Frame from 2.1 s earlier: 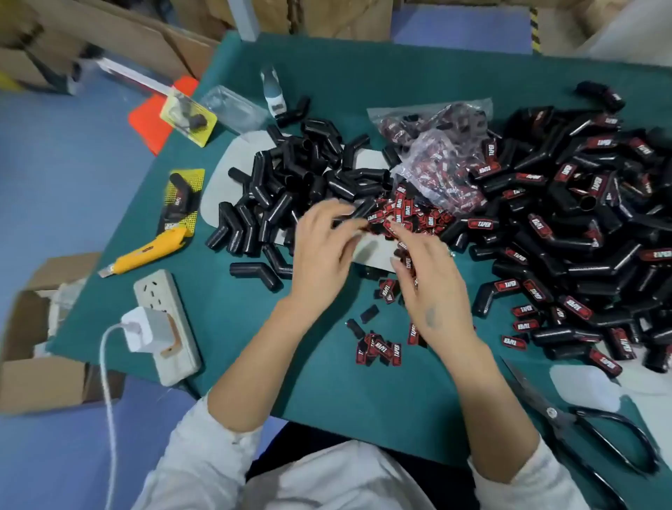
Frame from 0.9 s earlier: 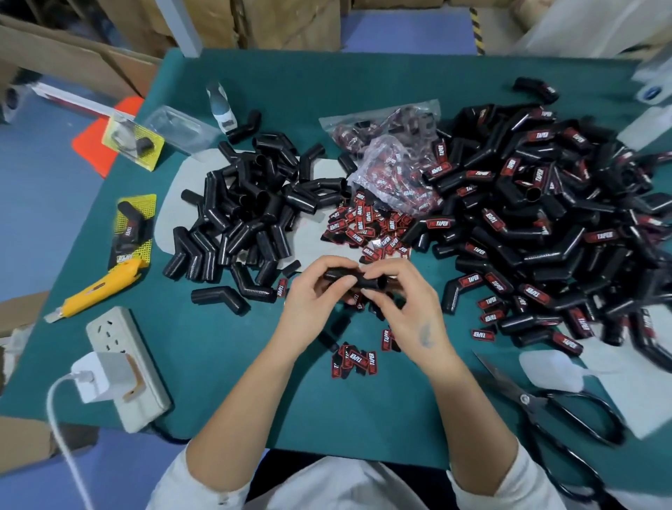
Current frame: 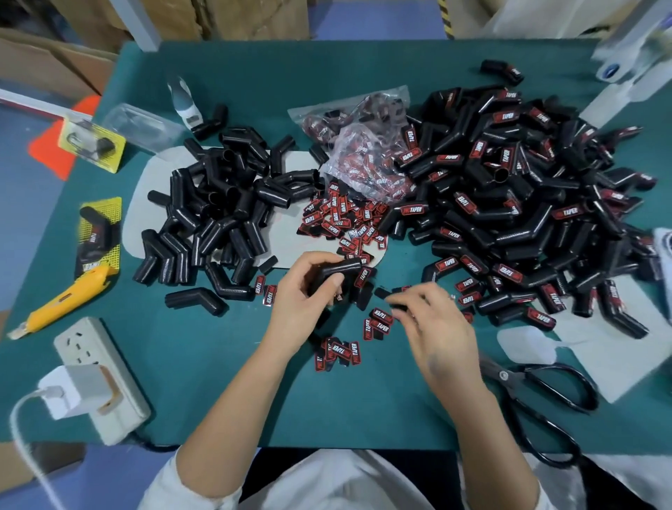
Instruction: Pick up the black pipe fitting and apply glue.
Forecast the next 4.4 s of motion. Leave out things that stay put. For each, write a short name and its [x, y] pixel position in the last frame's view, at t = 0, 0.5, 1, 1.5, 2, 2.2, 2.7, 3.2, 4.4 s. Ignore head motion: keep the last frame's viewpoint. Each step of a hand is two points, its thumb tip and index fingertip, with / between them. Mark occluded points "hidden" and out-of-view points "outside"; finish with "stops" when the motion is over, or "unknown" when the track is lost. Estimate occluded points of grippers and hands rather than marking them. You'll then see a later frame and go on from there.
black angled pipe fitting: [332, 269] [342, 270] [355, 274] [335, 256] [335, 254] [334, 255] [335, 256] [338, 257] [342, 262]
white glue bottle: [527, 344] [527, 344] [528, 334] [426, 256] [441, 265] [445, 265] [431, 284] stops
left hand: [337, 277]/[340, 261] [347, 278]/[354, 260] [360, 281]/[370, 263] [327, 263]/[337, 242] [326, 262]/[336, 238] [325, 262]/[334, 240] [334, 268]/[333, 240] [334, 266]/[334, 241] [338, 272]/[338, 245]
right hand: [399, 309]/[395, 299] [382, 314]/[386, 296] [513, 337]/[533, 325] [417, 257]/[425, 239] [424, 271]/[446, 252] [431, 270]/[450, 252] [413, 286]/[429, 267] [415, 285]/[431, 264] [419, 282]/[430, 266]

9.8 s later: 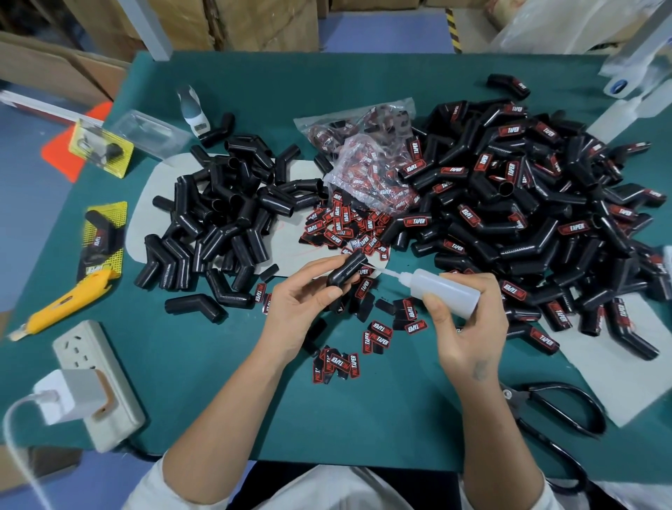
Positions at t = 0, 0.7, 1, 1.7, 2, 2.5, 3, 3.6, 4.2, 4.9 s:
white glue bottle: [444, 292] [444, 293] [444, 293] [433, 298] [435, 297] [432, 299] [433, 298] [443, 294] stops
right hand: [432, 292]/[447, 278] [432, 292]/[446, 278] [431, 294]/[445, 280] [420, 299]/[432, 282] [421, 299]/[433, 281] [421, 299]/[432, 283] [422, 298]/[434, 281] [430, 293]/[444, 281] stops

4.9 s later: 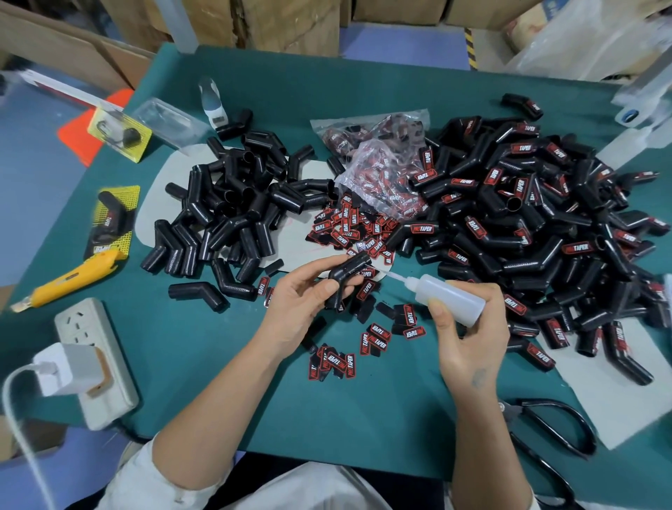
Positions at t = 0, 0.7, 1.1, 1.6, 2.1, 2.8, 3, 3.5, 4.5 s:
white glue bottle: [450, 300] [449, 300] [450, 300] [450, 301] [445, 302] [436, 303] [438, 304] [438, 303] [448, 301]
right hand: [438, 298]/[450, 288] [437, 298]/[451, 287] [437, 297]/[451, 287] [436, 299]/[450, 288] [432, 301]/[446, 289] [425, 304]/[438, 290] [425, 303]/[440, 287] [427, 302]/[440, 287] [435, 299]/[449, 287]

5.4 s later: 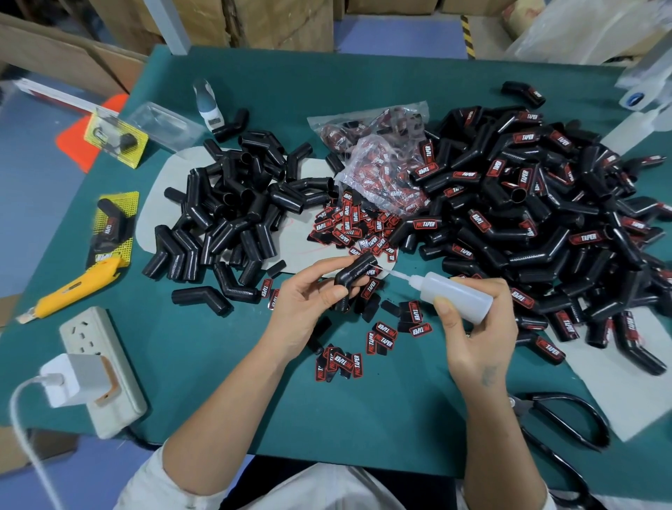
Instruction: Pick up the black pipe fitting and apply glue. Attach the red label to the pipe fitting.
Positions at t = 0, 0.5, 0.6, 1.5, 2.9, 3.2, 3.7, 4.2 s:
black angled pipe fitting: [352, 270] [348, 268] [345, 267] [338, 273] [342, 282] [339, 280] [339, 279] [335, 276]
white glue bottle: [457, 298] [458, 297] [466, 295] [415, 272] stops
small red label: [385, 330] [385, 330] [385, 330] [385, 330] [387, 327] [387, 332] [379, 317] [369, 300]
left hand: [347, 282]/[351, 255] [341, 277]/[349, 253] [338, 275]/[346, 252] [337, 285]/[334, 268] [340, 285]/[337, 260] [336, 282]/[340, 256] [336, 283]/[343, 257] [334, 278]/[335, 256]
right hand: [443, 296]/[458, 283] [445, 294]/[460, 280] [452, 293]/[470, 279] [405, 286]/[428, 264] [396, 329]/[393, 327] [390, 328]/[391, 328] [389, 329]/[381, 314] [382, 299]/[385, 302]

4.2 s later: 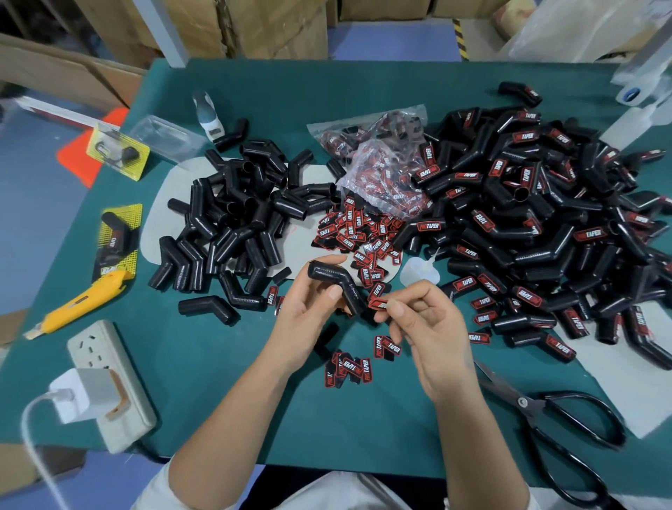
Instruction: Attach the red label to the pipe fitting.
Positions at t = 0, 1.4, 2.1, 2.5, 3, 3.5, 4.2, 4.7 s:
black angled pipe fitting: [341, 281] [352, 292] stops
small red label: [379, 304] [372, 311] stops
left hand: [341, 283]/[341, 261] [354, 293]/[358, 254] [353, 297]/[361, 258] [356, 296]/[362, 259] [356, 298]/[357, 264] [351, 298]/[359, 260] stops
right hand: [390, 303]/[393, 306] [370, 315]/[378, 318] [371, 316]/[376, 321] [367, 315]/[375, 322] [368, 315]/[377, 321] [370, 315]/[377, 323] stops

